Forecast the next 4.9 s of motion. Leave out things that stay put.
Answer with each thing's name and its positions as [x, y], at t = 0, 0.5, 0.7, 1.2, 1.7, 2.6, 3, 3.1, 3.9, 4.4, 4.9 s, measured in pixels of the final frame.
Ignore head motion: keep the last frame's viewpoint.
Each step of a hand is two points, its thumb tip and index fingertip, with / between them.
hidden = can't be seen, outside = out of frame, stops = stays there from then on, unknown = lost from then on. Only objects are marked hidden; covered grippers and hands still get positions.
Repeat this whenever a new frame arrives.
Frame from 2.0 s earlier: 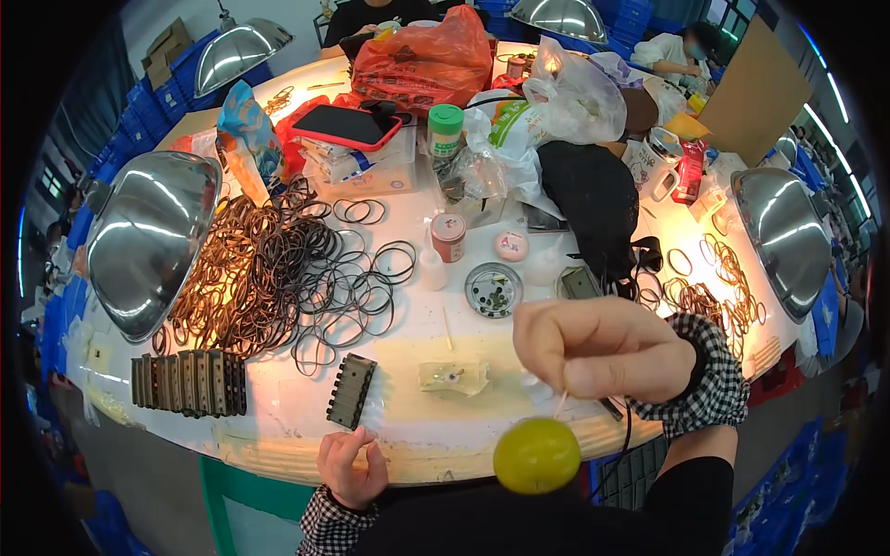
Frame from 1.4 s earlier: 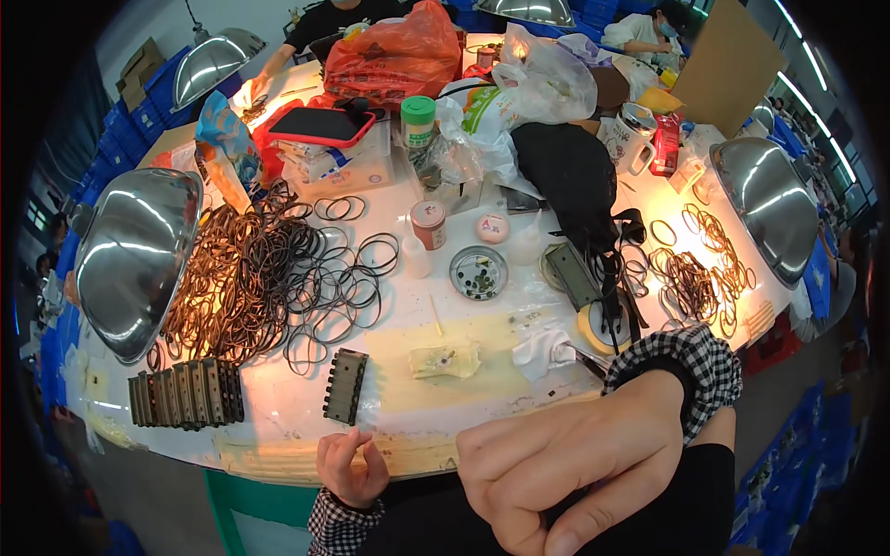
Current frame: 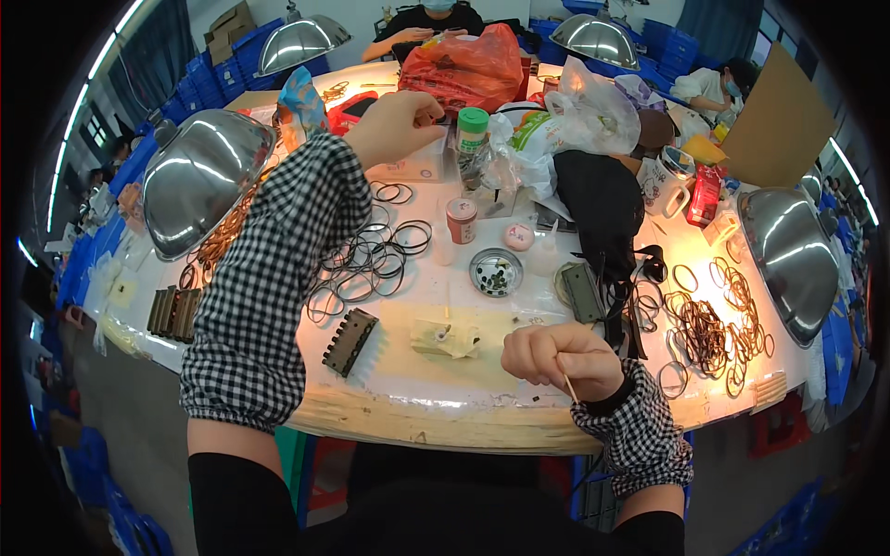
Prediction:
wooden toothpick: [570, 388] [575, 394] [576, 398] [572, 396] [538, 342] [471, 175] [477, 182] hidden hidden hidden hidden
olive green toy tank chassis: [349, 342] [349, 342] [349, 342] [349, 342] [349, 342] [349, 342] [349, 342] [349, 342] [349, 342] [362, 336] [349, 305]
left hand: [445, 135]/[439, 117] [490, 136]/[485, 110] [478, 137]/[491, 118] [492, 127]/[506, 109] [503, 138]/[520, 120] [364, 445]/[368, 384] [360, 438]/[366, 373] [358, 438]/[363, 372] [341, 414]/[335, 360] [373, 368]/[347, 351] [351, 311]/[345, 280]
right hand: [567, 358]/[559, 383] [575, 361]/[569, 386] [572, 365]/[569, 387] [564, 359]/[569, 385] [549, 323]/[543, 340] [487, 174]/[485, 167] [483, 184]/[483, 183] [487, 188]/[488, 186] [486, 186]/[498, 181] [478, 414]/[482, 387] [437, 394]/[437, 377]

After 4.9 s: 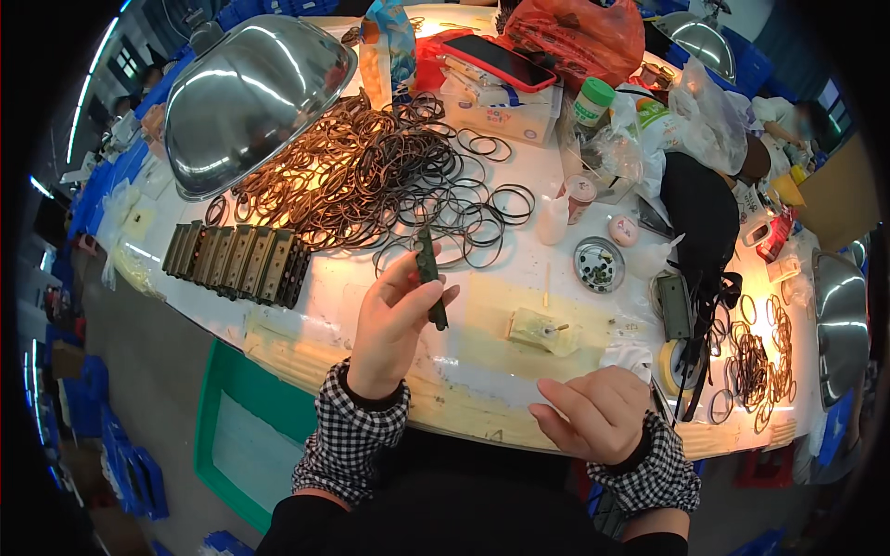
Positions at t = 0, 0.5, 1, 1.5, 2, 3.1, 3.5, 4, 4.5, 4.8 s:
olive green toy tank chassis: [431, 278] [393, 284] [393, 289] [387, 289] [391, 287] [394, 292] [396, 289] [395, 289] [399, 290] [370, 286]
black rubber track loop: hidden hidden hidden hidden hidden hidden hidden hidden [336, 191] [378, 214]
left hand: [436, 288]/[425, 244] [382, 277]/[396, 251] [379, 278]/[394, 260] [373, 280]/[388, 260] [379, 279]/[394, 265] [390, 282]/[403, 271] [393, 282]/[407, 270] [393, 281]/[406, 270] [395, 279]/[408, 268] [361, 279]/[377, 253]
right hand: [539, 404]/[548, 388] [541, 421]/[549, 413] [496, 402]/[507, 387] [687, 127]/[683, 144] [736, 114]/[729, 127] [378, 173]/[378, 169] [355, 162]/[364, 157] [338, 179]/[322, 174] [344, 189]/[339, 186] [395, 199]/[389, 194]

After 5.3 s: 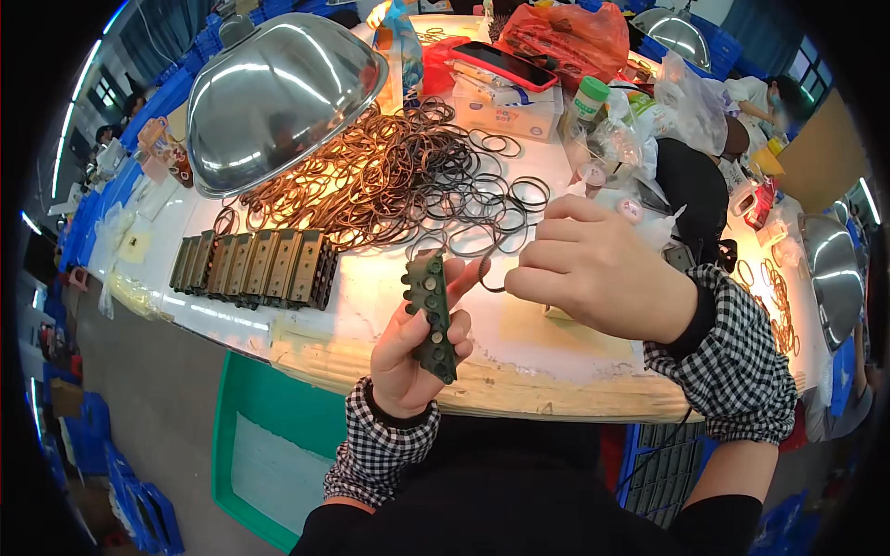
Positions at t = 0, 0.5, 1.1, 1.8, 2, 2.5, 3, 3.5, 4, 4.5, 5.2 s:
olive green toy tank chassis: [431, 317] [441, 345] [440, 356] [453, 325] [458, 333] [451, 341] [453, 335] [462, 335] [474, 347] [457, 333] [470, 335]
black rubber track loop: [506, 270] [509, 297] [511, 308] [509, 328] [502, 331] [512, 341] [503, 347] [513, 345] [526, 339] [505, 336] [507, 334]
left hand: [413, 312]/[454, 258] [430, 354]/[474, 294] [424, 361]/[469, 305] [459, 333]/[456, 295] [450, 329]/[461, 291] [461, 339]/[458, 298] [460, 326]/[455, 288] [472, 331]/[466, 292] [502, 374]/[485, 316] [464, 332]/[456, 290] [467, 318]/[478, 289]
right hand: [538, 283]/[527, 277] [541, 281]/[536, 257] [538, 284]/[529, 275] [520, 297]/[513, 289] [513, 299]/[512, 291] [520, 307]/[519, 301] [517, 322]/[512, 311] [526, 312]/[525, 301] [544, 300]/[541, 278] [535, 314]/[523, 297] [530, 313]/[520, 296]

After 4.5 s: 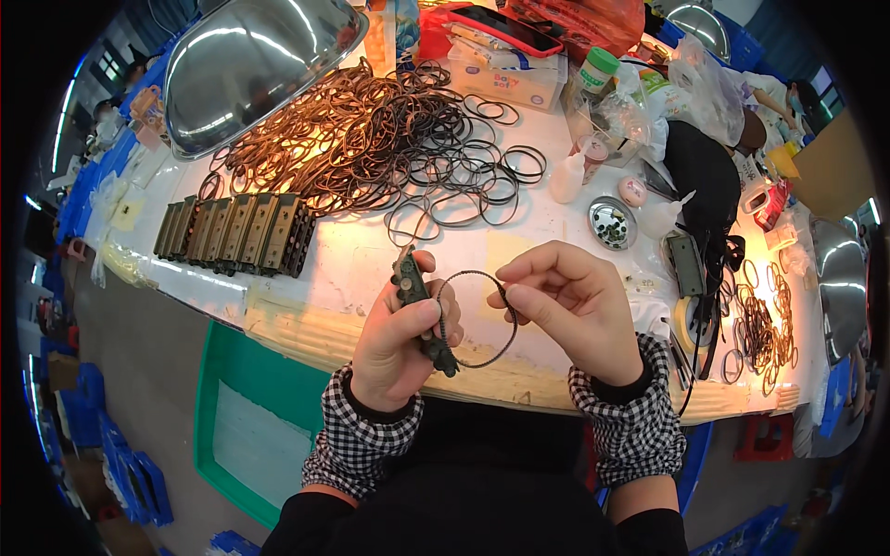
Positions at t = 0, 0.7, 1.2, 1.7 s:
olive green toy tank chassis: [424, 311] [440, 314] [456, 311] [448, 321]
black rubber track loop: [477, 318] [481, 316] [501, 317] [506, 313]
left hand: [430, 310]/[428, 262] [436, 295]/[453, 263] [450, 292]/[469, 263] [452, 313]/[465, 269]
right hand: [513, 295]/[501, 275] [508, 294]/[498, 273] [520, 291]/[523, 277] [523, 286]/[533, 279]

